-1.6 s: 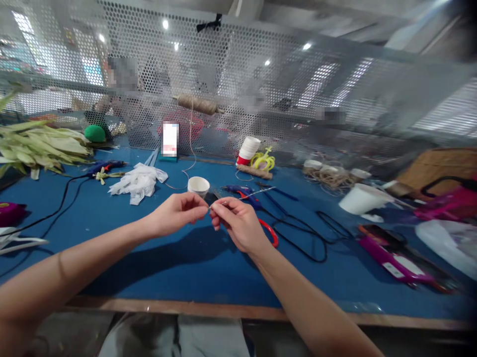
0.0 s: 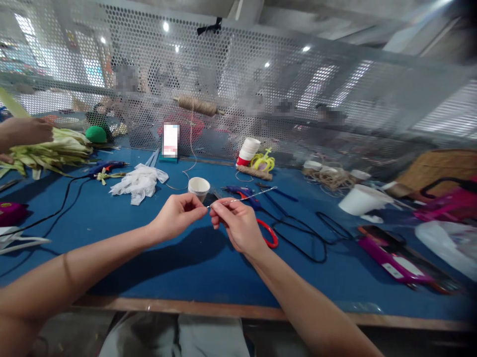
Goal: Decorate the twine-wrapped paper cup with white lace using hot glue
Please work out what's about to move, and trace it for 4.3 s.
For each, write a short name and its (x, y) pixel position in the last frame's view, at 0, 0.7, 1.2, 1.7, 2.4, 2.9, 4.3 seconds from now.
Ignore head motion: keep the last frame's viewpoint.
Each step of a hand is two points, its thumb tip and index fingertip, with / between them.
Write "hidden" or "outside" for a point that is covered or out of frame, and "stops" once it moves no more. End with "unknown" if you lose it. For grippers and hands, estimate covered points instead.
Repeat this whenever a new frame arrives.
thin metal wire: (241, 198) (232, 200) (233, 202) (224, 205) (215, 212) (211, 213) (204, 211)
left hand: (208, 209)/(200, 215) (205, 216)/(202, 217) (208, 221)/(201, 223) (207, 221)/(197, 230) (212, 225)/(209, 228) (211, 216)/(206, 227) (217, 209)/(209, 218)
right hand: (213, 204)/(213, 207) (211, 203)/(213, 210) (211, 205)/(210, 212) (206, 212)/(207, 217) (220, 199)/(214, 208) (220, 198)/(220, 201) (212, 207)/(214, 209)

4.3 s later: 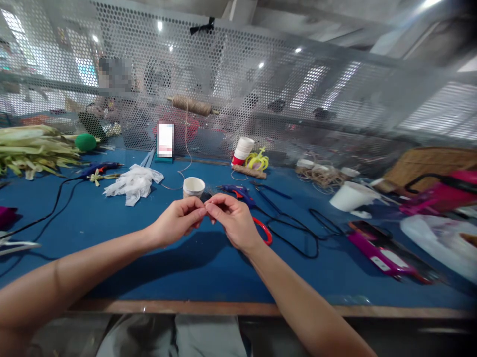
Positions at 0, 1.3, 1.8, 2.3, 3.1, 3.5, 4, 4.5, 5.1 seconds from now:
thin metal wire: (199, 210) (187, 229) (186, 237) (186, 244) (189, 227) (184, 234) (189, 228) (193, 229) (204, 212)
left hand: (211, 208)/(203, 218) (208, 208)/(203, 216) (207, 213)/(205, 223) (207, 222)/(205, 233) (203, 212)/(208, 220) (208, 210)/(206, 223) (205, 210)/(205, 223) (207, 217)/(205, 227) (208, 221)/(203, 226)
right hand: (207, 206)/(208, 208) (211, 204)/(209, 204) (210, 211)/(213, 213) (213, 221)/(217, 222) (215, 198)/(215, 203) (206, 205)/(210, 207) (209, 200)/(210, 202) stops

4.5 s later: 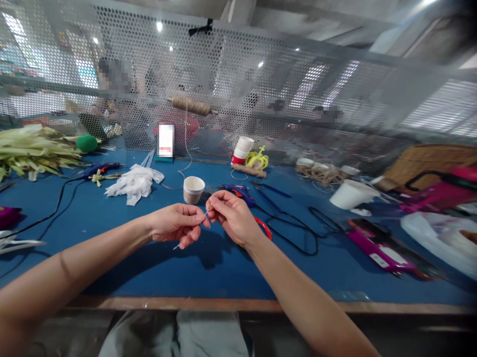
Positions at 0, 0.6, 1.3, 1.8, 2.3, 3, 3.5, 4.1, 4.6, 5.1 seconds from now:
thin metal wire: (194, 227) (204, 211) (202, 212) (200, 213) (187, 210) (183, 209) (177, 209) (177, 209) (177, 201) hidden
blue-handled pliers: (268, 191) (268, 191) (268, 191) (268, 191) (268, 191) (268, 191) (268, 191) (268, 191) (267, 188) (283, 157)
left hand: (207, 215)/(205, 225) (208, 219)/(203, 224) (203, 218)/(200, 228) (203, 221)/(198, 230) (209, 207)/(200, 216) (197, 211)/(196, 218) (198, 219)/(195, 225) (193, 219)/(196, 227) (189, 208)/(196, 211) (188, 195)/(189, 199)
right hand: (211, 199)/(212, 202) (209, 197)/(210, 204) (218, 190)/(217, 196) (223, 188)/(224, 192) (208, 202)/(207, 209) (202, 209)/(205, 218) (203, 223)/(211, 235) (203, 225)/(215, 237) (255, 180)/(256, 178) (283, 156)/(283, 166)

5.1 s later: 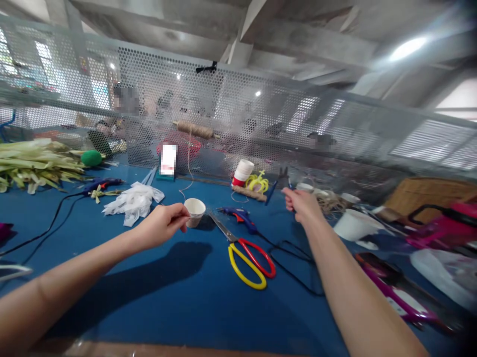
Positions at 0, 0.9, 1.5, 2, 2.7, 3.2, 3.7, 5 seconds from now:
thin metal wire: hidden hidden (177, 222) (176, 226) (176, 230) (174, 235) (177, 240) (182, 253)
blue-handled pliers: (282, 184) (212, 234) (213, 230) (209, 230) (209, 232) (233, 213) hidden (274, 220)
left hand: (187, 219)/(187, 223) (199, 229)/(193, 238) (196, 215)/(191, 219) (194, 218)/(194, 227) (193, 220)/(197, 225) (195, 216)/(193, 222) (197, 229)/(201, 228) (204, 231)/(197, 243)
right hand: (282, 183)/(282, 193) (214, 220)/(203, 216) (210, 242)/(209, 214) (208, 242)/(207, 214) (208, 242)/(204, 220) (227, 215)/(227, 204) unknown

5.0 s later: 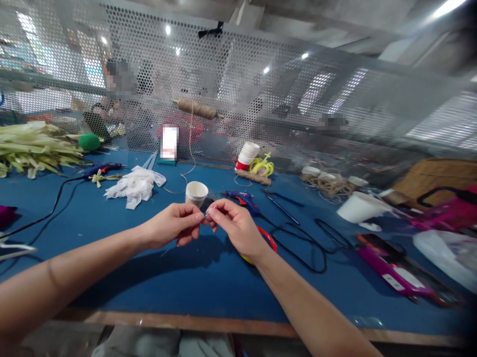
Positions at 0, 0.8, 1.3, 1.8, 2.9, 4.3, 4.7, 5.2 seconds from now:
thin metal wire: (186, 234) (190, 221) (197, 223) (224, 226) (168, 188) (197, 202) (198, 205) (200, 210)
blue hot glue gun: (243, 199) (243, 199) (243, 199) (243, 199) (243, 199) (244, 198) (243, 193) (253, 189)
strand of jute twine: (192, 154) (192, 154) (192, 154) (192, 154) (185, 145) (193, 153) stops
left hand: (208, 213)/(201, 224) (200, 221)/(196, 225) (206, 219)/(200, 228) unknown
right hand: (209, 209)/(208, 214) (203, 220)/(206, 227) (208, 210)/(208, 213) (222, 196)/(219, 200) (218, 204)/(226, 204) (244, 196)/(244, 197) (246, 200)/(245, 198) (249, 195)/(254, 203)

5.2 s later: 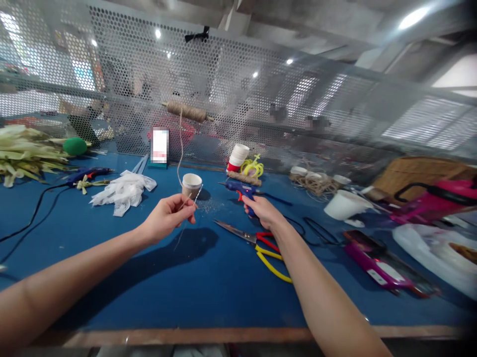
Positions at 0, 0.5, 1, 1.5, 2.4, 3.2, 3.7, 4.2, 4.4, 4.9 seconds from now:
thin metal wire: (189, 214) (187, 213) (187, 213) (187, 215) (187, 213) (187, 213) (186, 214) (187, 210) (188, 210) (204, 203)
blue hot glue gun: (242, 190) (246, 197) (245, 199) (241, 201) (241, 202) (239, 204) (247, 186) (240, 202) stops
right hand: (239, 196)/(245, 204) (234, 207)/(233, 212) (233, 209)/(237, 221) (231, 211)/(231, 215) (232, 211)/(229, 212) (229, 213)/(230, 219) (239, 190)/(241, 200) (237, 197)/(249, 207) (212, 197)/(208, 198) (207, 195)/(208, 198)

